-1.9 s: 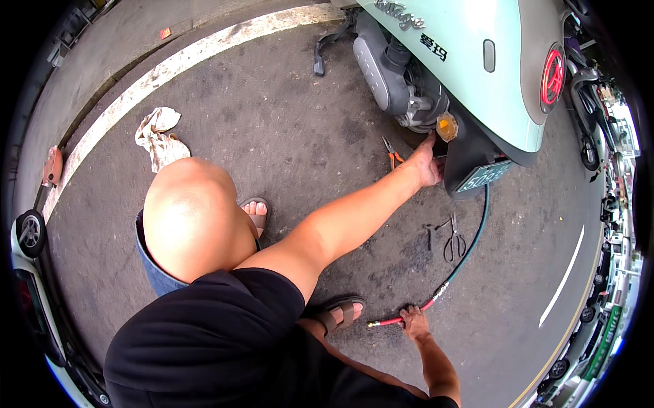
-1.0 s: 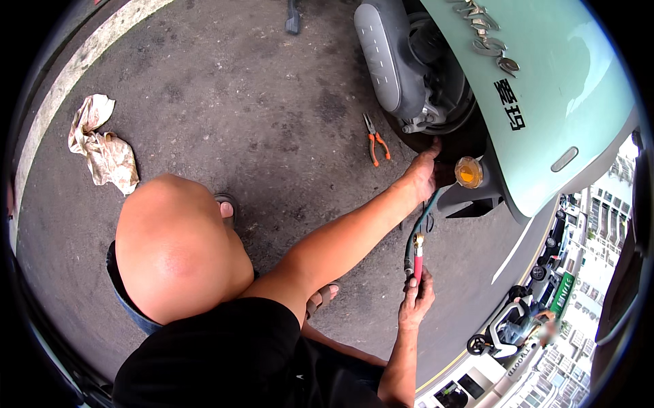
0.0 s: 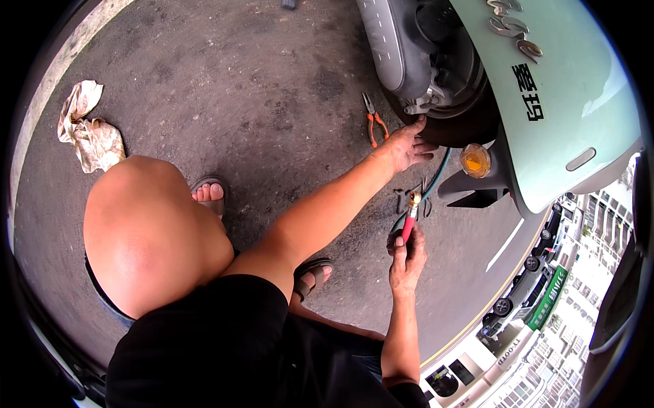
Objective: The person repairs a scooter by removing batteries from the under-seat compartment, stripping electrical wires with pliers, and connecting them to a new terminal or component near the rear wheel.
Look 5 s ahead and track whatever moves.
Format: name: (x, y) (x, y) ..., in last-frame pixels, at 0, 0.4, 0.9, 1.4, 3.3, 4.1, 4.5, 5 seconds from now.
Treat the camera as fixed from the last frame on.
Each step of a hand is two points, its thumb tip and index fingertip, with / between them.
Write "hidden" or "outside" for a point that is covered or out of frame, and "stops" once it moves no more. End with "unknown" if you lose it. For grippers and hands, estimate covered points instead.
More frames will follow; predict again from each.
red and teal air hose with brass chuck: (408, 228) (410, 171) (386, 195) (382, 179) (360, 138) stops
black scooter rear wheel: (458, 120) (456, 115) (431, 121) (467, 110) stops
left hand: (424, 115)/(424, 127) (439, 129)/(442, 154) (405, 105)/(395, 101) (412, 120)/(408, 124) (419, 130)/(398, 137) (404, 135)/(406, 121) (395, 126)/(398, 128) (404, 125)/(407, 126)
right hand: (399, 239)/(410, 222) (412, 173)/(412, 161) (418, 163)/(405, 148) (426, 147)/(416, 134) (436, 126)/(424, 121) (436, 122)/(420, 119) stops

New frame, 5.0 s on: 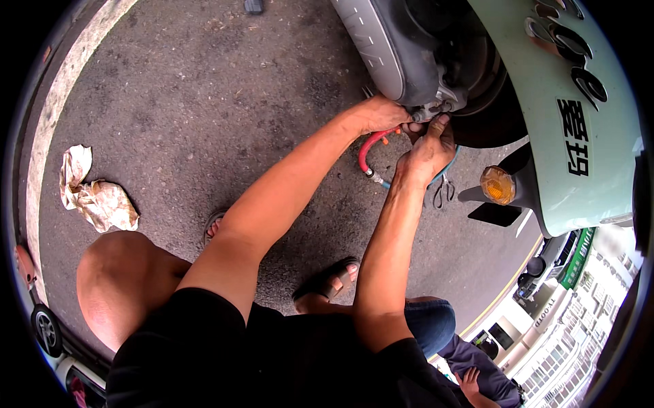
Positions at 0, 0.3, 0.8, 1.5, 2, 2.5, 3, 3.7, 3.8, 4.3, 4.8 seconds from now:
red and teal air hose with brass chuck: (364, 151) (365, 152) (363, 152) (375, 186) (383, 156) (398, 160) (367, 194) (358, 206) (360, 198) (365, 171) (372, 163)
orange-handled needle-nose pliers: (385, 139) (385, 139) (385, 139) (385, 139) (385, 139) (385, 139) (385, 139) (397, 119) (392, 125) (413, 137) (420, 122)
black scooter rear wheel: (486, 114) (486, 114) (486, 114) (474, 128) (466, 118) (470, 134) stops
left hand: (412, 119)/(416, 119) (416, 124)/(414, 117) (412, 118)/(416, 120) (447, 103)/(433, 89) (432, 93)/(423, 106) (426, 109)/(422, 104) (375, 104)/(368, 109) (361, 111)/(364, 100) (362, 118)/(357, 112) (356, 133)/(363, 133) (374, 127)/(388, 118)
right hand: (447, 114)/(429, 111) (448, 115)/(428, 112) (446, 113)/(427, 112) (423, 154)/(410, 150) (435, 114)/(422, 105) (436, 134)/(425, 127) (406, 166)/(391, 161) (385, 179)/(371, 174) (391, 173)/(376, 169) (393, 133)/(388, 125) (401, 113)/(400, 111)

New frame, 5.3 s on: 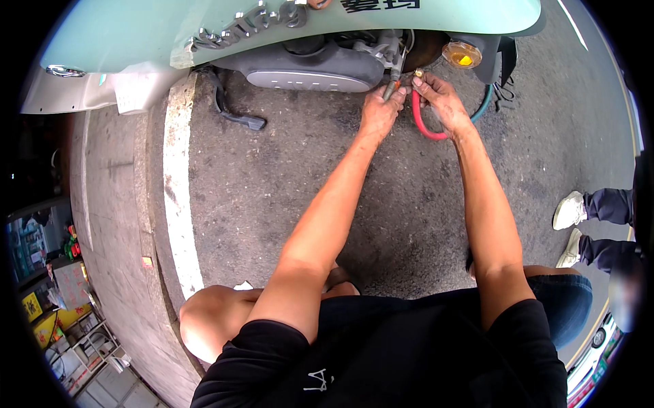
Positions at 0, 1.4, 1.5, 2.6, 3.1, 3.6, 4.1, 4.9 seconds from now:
red and teal air hose with brass chuck: (418, 118) (407, 104) (403, 104) stops
orange-handled needle-nose pliers: (395, 81) (383, 75) (381, 74) (376, 78) (376, 80) (372, 83) stops
left hand: (403, 90)/(403, 93) (398, 88)/(394, 99) (397, 88)/(394, 96) (391, 96)/(392, 88) (392, 89)/(392, 94) stops
right hand: (414, 80)/(409, 84) (414, 60)/(409, 68) (412, 61)/(408, 69) (409, 61)/(411, 61) (410, 59)/(413, 59) stops

